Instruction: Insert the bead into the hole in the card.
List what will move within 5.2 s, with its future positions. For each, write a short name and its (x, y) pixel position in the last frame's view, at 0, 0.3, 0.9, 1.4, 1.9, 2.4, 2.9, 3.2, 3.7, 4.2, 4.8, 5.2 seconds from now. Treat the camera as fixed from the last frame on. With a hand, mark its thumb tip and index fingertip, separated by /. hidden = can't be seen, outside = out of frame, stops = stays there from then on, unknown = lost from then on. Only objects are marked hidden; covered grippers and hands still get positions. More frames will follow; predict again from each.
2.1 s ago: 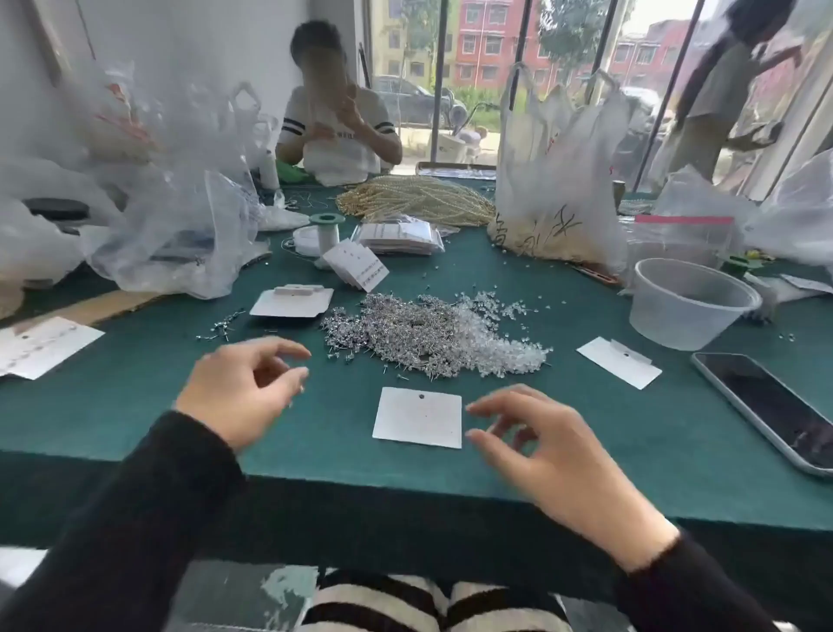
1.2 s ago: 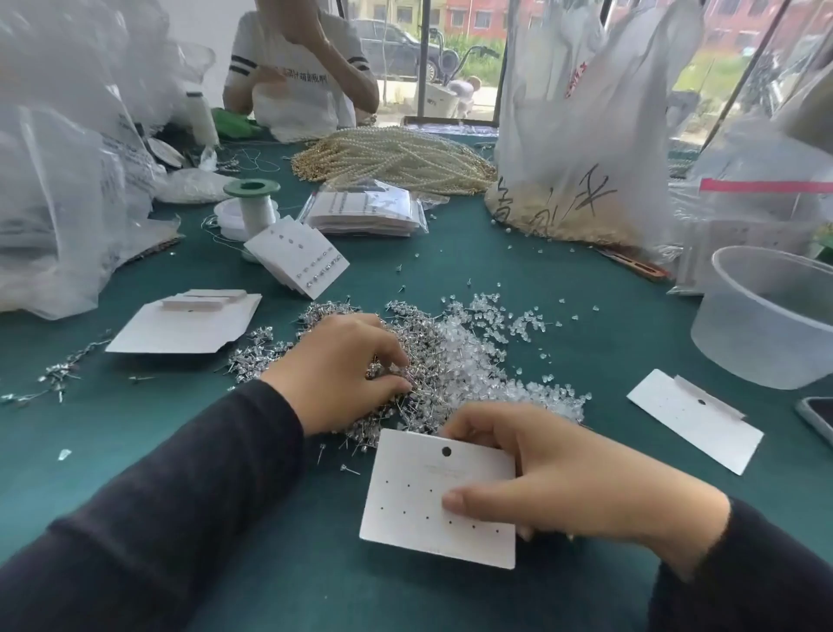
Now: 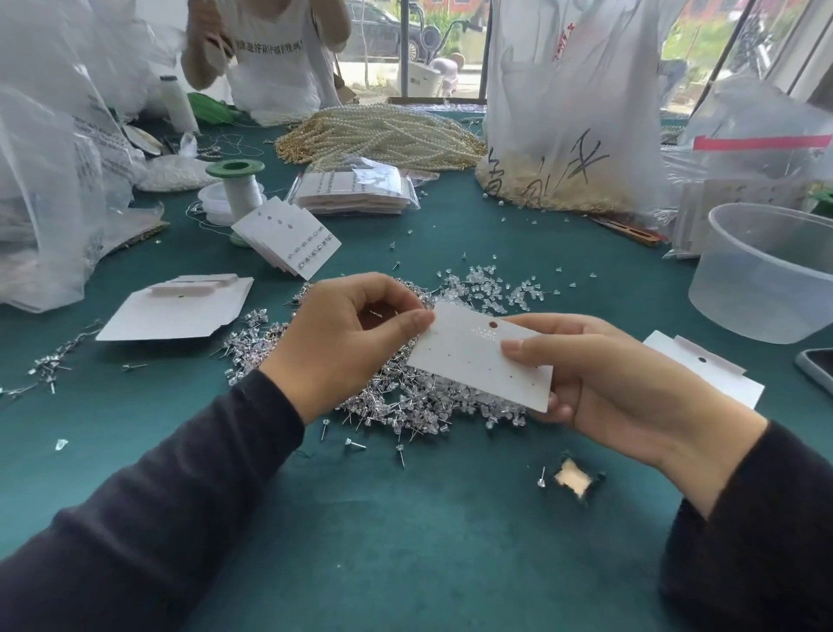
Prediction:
white earring card: (482, 357) (481, 355) (482, 361) (489, 345) (391, 244) (422, 285) (421, 279) (424, 278) (444, 282) stops
left hand: (435, 318)/(428, 320) (434, 303)/(426, 305) (439, 322)/(433, 324) (481, 361)/(445, 333) (387, 281)/(397, 296) (434, 317)/(436, 328) (433, 311)/(440, 320) (435, 310)/(440, 318) (452, 322)/(467, 329) (454, 325)/(471, 330) (452, 330)/(467, 336) (462, 327)/(461, 345)
right hand: (501, 359)/(467, 348) (500, 361)/(466, 348) (502, 360)/(465, 353) (508, 343)/(479, 345) (497, 347)/(488, 328) (500, 331)/(487, 329) (500, 336)/(490, 335) (497, 337)/(482, 328) (465, 334)/(457, 335) (466, 339)/(474, 356) (465, 337)/(468, 345) (464, 340)/(462, 347)

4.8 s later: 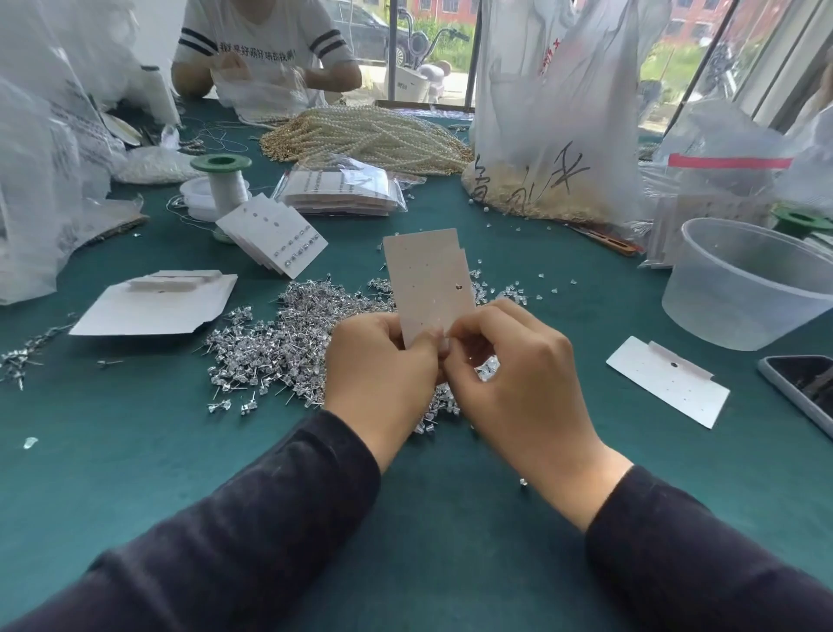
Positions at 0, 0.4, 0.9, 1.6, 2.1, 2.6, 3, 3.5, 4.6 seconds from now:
white earring card: (428, 285) (431, 285) (504, 280) (473, 310) (463, 322) (468, 311) (462, 315) (475, 327) (423, 352)
silver stud earring: hidden hidden (516, 281) (509, 294) (483, 306) (484, 304) (485, 303) (497, 298) hidden
left hand: (439, 331)/(455, 338) (450, 328)/(448, 346) (403, 345)/(405, 340) (405, 330)/(414, 324) (466, 300)/(459, 302) (498, 305)/(476, 303) (482, 342)/(474, 304) (496, 353)/(480, 311) (421, 320)/(438, 339)
right hand: (452, 338)/(455, 346) (451, 341)/(449, 348) (514, 289)/(521, 280) (511, 307)/(497, 297) (487, 321)/(467, 307) (483, 317)/(435, 304) (490, 327)/(456, 300) (481, 319)/(458, 313) (502, 336)/(501, 333)

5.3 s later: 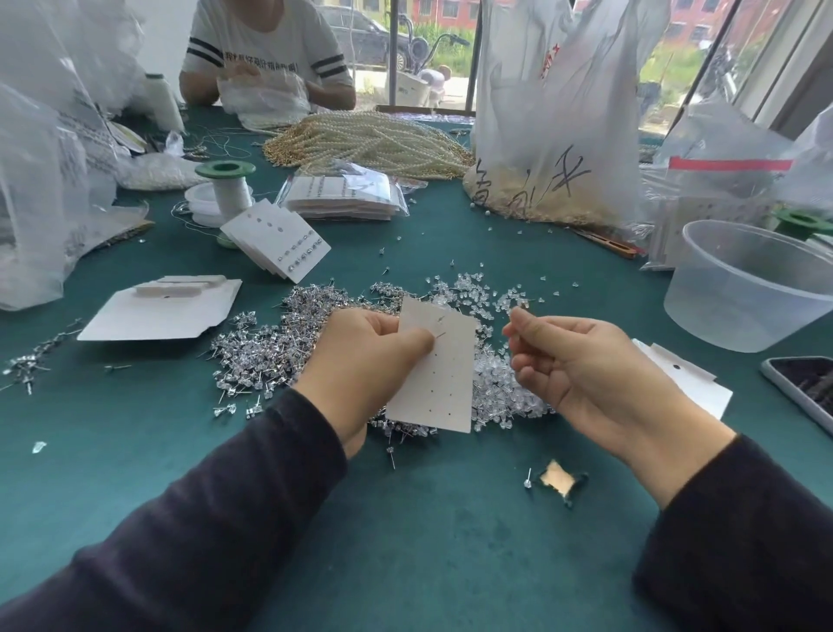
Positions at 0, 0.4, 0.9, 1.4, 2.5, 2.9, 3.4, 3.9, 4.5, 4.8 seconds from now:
white earring card: (433, 366) (441, 371) (441, 378) (440, 382) (443, 396) (438, 395) (543, 321) (542, 337) (534, 347) (529, 354)
left hand: (431, 335)/(448, 356) (440, 342)/(451, 359) (448, 346)/(452, 364) (450, 343)/(442, 368) (451, 359)/(441, 383) (446, 355)/(442, 379) (394, 338)/(404, 315) (420, 356)/(413, 343) (438, 325)/(436, 319) (486, 357)/(495, 344)
right hand: (512, 313)/(505, 338) (497, 331)/(504, 320) (457, 348)/(452, 345) (454, 350)/(450, 350) (459, 356)/(457, 363) (457, 355)/(455, 362) (526, 307)/(528, 289) (524, 315)/(512, 295) (528, 320)/(501, 304) (513, 333)/(465, 319)

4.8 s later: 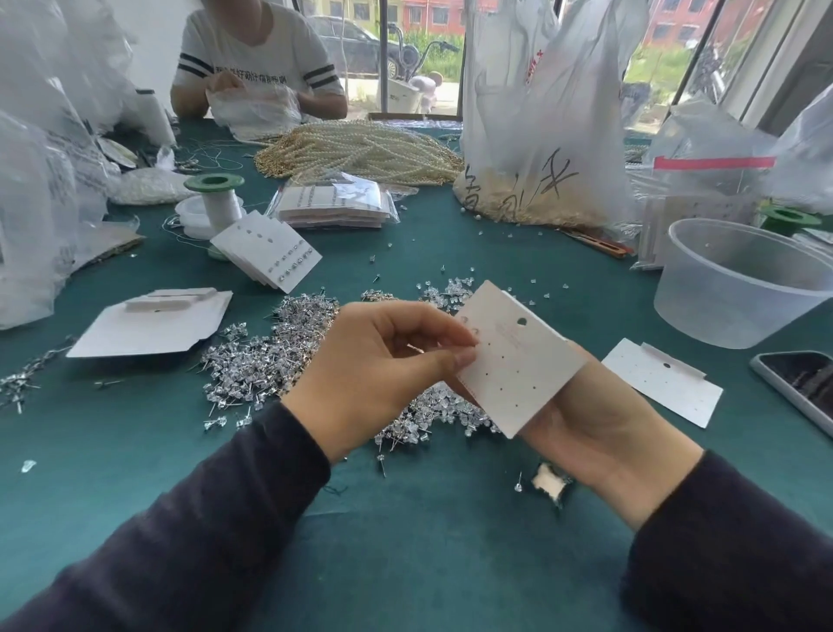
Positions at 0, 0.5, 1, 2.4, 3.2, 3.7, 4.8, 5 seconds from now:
white earring card: (513, 358) (497, 356) (500, 343) (413, 329) (425, 343) (423, 336) (430, 343) (430, 346)
left hand: (472, 362)/(480, 350) (473, 352)/(477, 344) (529, 424)/(493, 327) (412, 326)/(408, 329) (432, 342)/(435, 353) (437, 333)/(431, 354) (440, 341)/(437, 359) (444, 341)/(429, 363)
right hand: (496, 338)/(449, 325) (471, 350)/(439, 332) (475, 356)/(455, 341) (492, 343)/(493, 350) (444, 353)/(443, 350) (441, 348)/(437, 349) (454, 353)/(450, 357) (451, 358)/(443, 361)

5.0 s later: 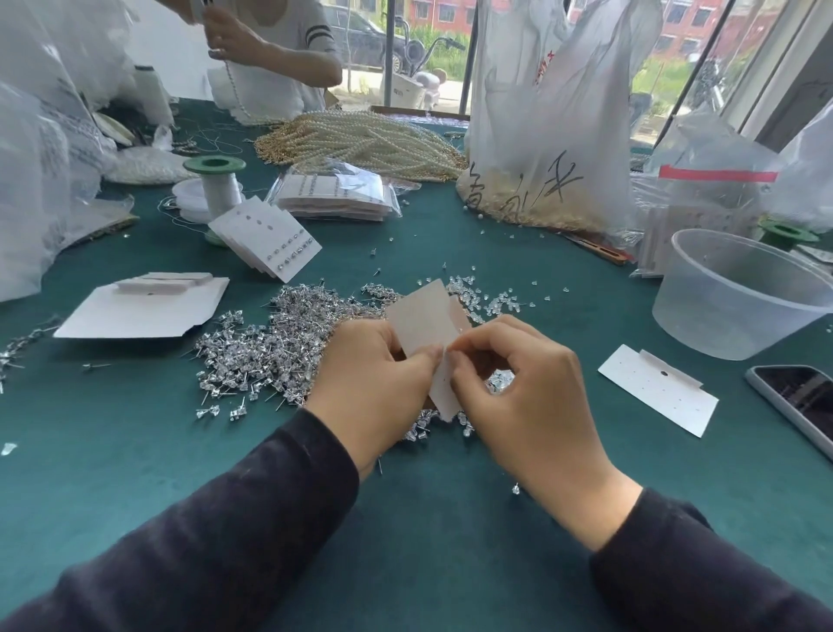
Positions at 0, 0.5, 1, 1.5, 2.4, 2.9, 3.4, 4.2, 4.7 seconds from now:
white earring card: (432, 343) (509, 295) (504, 304) (481, 316) (473, 341) (464, 346) (409, 315) (438, 352) (445, 363)
silver stud earring: hidden hidden (505, 353) (486, 370) hidden hidden hidden hidden hidden
silver stud earring: hidden hidden (501, 334) (480, 348) hidden hidden hidden hidden hidden
silver stud earring: hidden hidden (499, 315) (474, 328) hidden hidden hidden hidden hidden
left hand: (446, 339)/(430, 361) (394, 316)/(396, 302) (424, 326)/(422, 329) (465, 328)/(473, 307) (508, 320)/(477, 367) (459, 327)/(464, 361) (397, 292)/(411, 329) (427, 330)/(428, 362) (448, 340)/(437, 373)
right hand: (453, 356)/(446, 359) (516, 302)/(518, 301) (494, 322)/(484, 309) (477, 342)/(445, 316) (476, 324)/(470, 328) (470, 334)/(465, 336) (484, 376)/(476, 377) (486, 325)/(487, 327) (452, 345)/(450, 345)

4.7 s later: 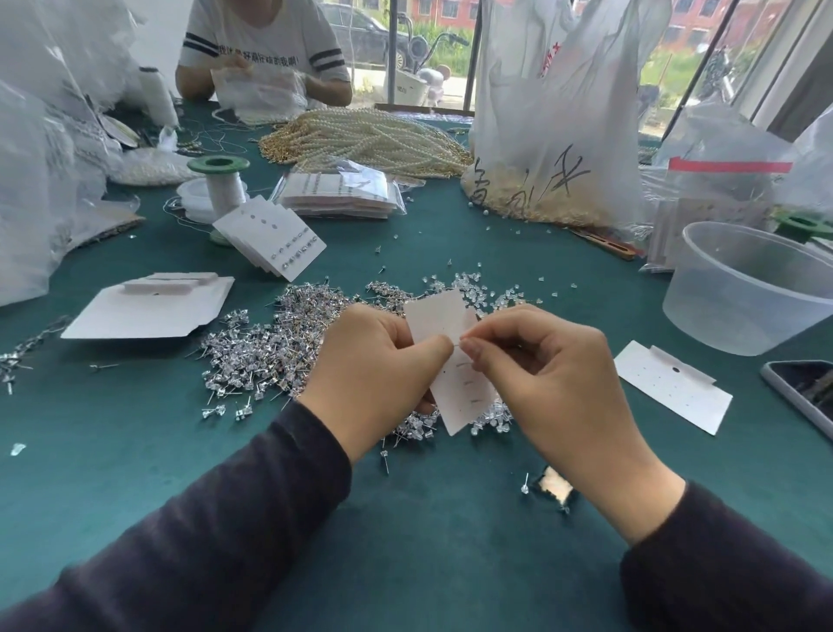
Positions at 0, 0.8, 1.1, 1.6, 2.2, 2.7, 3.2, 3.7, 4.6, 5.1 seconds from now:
white earring card: (452, 361) (486, 316) (515, 307) (512, 320) (499, 339) (491, 357) (463, 356) (469, 359) (441, 352) (462, 377)
silver stud earring: hidden hidden hidden (512, 372) (500, 388) (498, 393) hidden hidden hidden hidden
silver stud earring: hidden hidden hidden (508, 351) (494, 367) (487, 373) hidden hidden hidden hidden
silver stud earring: hidden hidden hidden (504, 331) (487, 346) (478, 355) hidden hidden hidden hidden
left hand: (454, 337)/(444, 371) (440, 251)/(474, 296) (420, 350)/(413, 351) (400, 306)/(399, 321) (461, 326)/(470, 312) (462, 312)/(470, 298) (464, 331)/(462, 314) (479, 331)/(485, 342) (428, 310)/(436, 331) (464, 328)/(445, 345)
right hand: (458, 343)/(457, 342) (486, 311)/(484, 307) (517, 308)/(508, 301) (512, 318)/(479, 301) (500, 335)/(451, 317) (500, 359)/(445, 324) (464, 347)/(461, 349) (471, 328)/(474, 334) (503, 341)/(515, 337) (467, 342)/(465, 339)

